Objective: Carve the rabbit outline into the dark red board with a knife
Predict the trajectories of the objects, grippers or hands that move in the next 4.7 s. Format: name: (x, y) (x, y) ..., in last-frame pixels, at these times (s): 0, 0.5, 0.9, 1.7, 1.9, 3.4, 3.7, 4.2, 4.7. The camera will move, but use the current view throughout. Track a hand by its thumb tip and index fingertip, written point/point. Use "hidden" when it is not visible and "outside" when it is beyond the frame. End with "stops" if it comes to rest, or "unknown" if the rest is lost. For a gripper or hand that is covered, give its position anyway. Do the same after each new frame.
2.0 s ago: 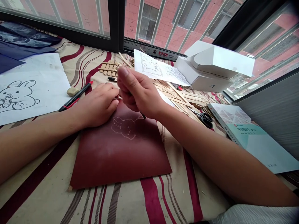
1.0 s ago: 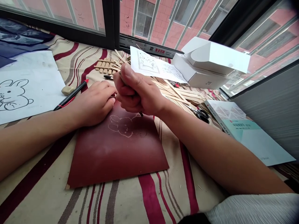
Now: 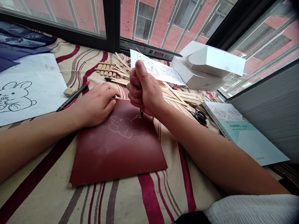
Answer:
wooden-handled carving knife: (140, 91) (151, 93) (144, 92) (132, 97) (133, 96) (138, 93) (139, 96) (142, 92) (135, 94)
right hand: (135, 44)/(140, 85) (160, 48)/(153, 83) (146, 43)/(144, 83) (104, 51)/(129, 95) (112, 47)/(131, 92) (132, 47)/(138, 86) (132, 60)/(139, 88) (138, 39)/(141, 84) (116, 51)/(130, 89)

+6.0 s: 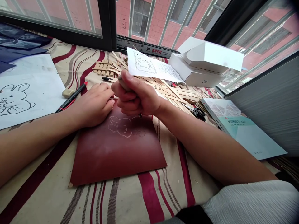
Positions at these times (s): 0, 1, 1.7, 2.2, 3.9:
wooden-handled carving knife: (131, 97) (131, 98) (140, 95) (140, 91) (129, 97)
right hand: (107, 63)/(131, 98) (110, 58)/(132, 97) (138, 63)/(142, 85) (138, 46)/(141, 84) (103, 60)/(126, 99)

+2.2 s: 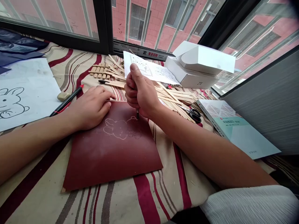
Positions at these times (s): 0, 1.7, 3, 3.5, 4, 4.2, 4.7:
wooden-handled carving knife: (135, 94) (123, 100) (122, 105) (124, 101) (124, 99) (125, 98) (128, 98)
right hand: (131, 51)/(135, 87) (96, 65)/(120, 101) (94, 80)/(123, 103) (97, 74)/(125, 104) (107, 60)/(129, 98) (107, 61)/(128, 98) (112, 59)/(129, 95)

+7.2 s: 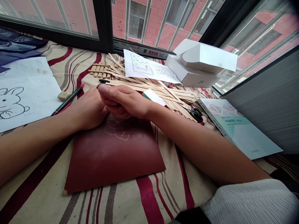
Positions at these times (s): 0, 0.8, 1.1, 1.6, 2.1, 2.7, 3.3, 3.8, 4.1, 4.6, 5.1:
wooden-handled carving knife: (119, 103) (140, 108) (167, 104) (167, 105) (158, 77) (130, 91) (122, 101) (124, 96) (130, 96) (126, 95) (131, 104)
dark red board: (115, 144) (115, 144) (115, 144) (117, 143) (114, 149) (115, 151) stops
right hand: (87, 73)/(115, 102) (108, 81)/(129, 104) (153, 80)/(157, 97) (157, 68)/(158, 95) (145, 21)/(148, 70) (118, 49)/(128, 86) (94, 55)/(121, 98) (107, 57)/(122, 90) (119, 52)/(129, 91) (107, 58)/(124, 93) (117, 54)/(130, 93)

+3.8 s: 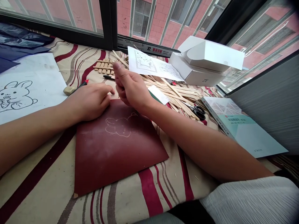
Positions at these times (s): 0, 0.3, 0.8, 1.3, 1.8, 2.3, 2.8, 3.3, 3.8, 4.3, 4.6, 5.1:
wooden-handled carving knife: (128, 91) (134, 91) (130, 89) (134, 98) (138, 90) (131, 90) (130, 92) (127, 94) (136, 90) (133, 90) (132, 91) (137, 90)
right hand: (112, 52)/(126, 85) (124, 46)/(133, 86) (113, 52)/(128, 87) (123, 48)/(134, 87) (128, 34)/(134, 85) (112, 36)/(130, 85) (104, 45)/(135, 91) (94, 55)/(129, 91) (126, 46)/(139, 83) (117, 42)/(133, 89) (116, 37)/(134, 87) (126, 41)/(139, 83)

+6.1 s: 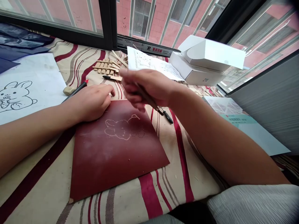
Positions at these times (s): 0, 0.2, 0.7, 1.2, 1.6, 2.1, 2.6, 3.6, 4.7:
wooden-handled carving knife: (146, 96) (146, 101) (146, 92) (133, 89) (128, 88) (127, 89) (123, 93) (123, 91) (127, 87)
left hand: (109, 94)/(112, 97) (109, 95)/(111, 98) (106, 94)/(105, 97) (101, 95)/(105, 96) (104, 97)/(108, 97) (105, 97)/(108, 99) (106, 98)/(111, 97) (108, 99)/(112, 101) (106, 98)/(110, 100)
right hand: (108, 64)/(137, 90) (115, 79)/(133, 95) (122, 64)/(137, 83) (123, 42)/(128, 78) (118, 37)/(129, 80) (110, 34)/(128, 81) (89, 51)/(128, 95) (88, 44)/(127, 92) (112, 27)/(132, 78)

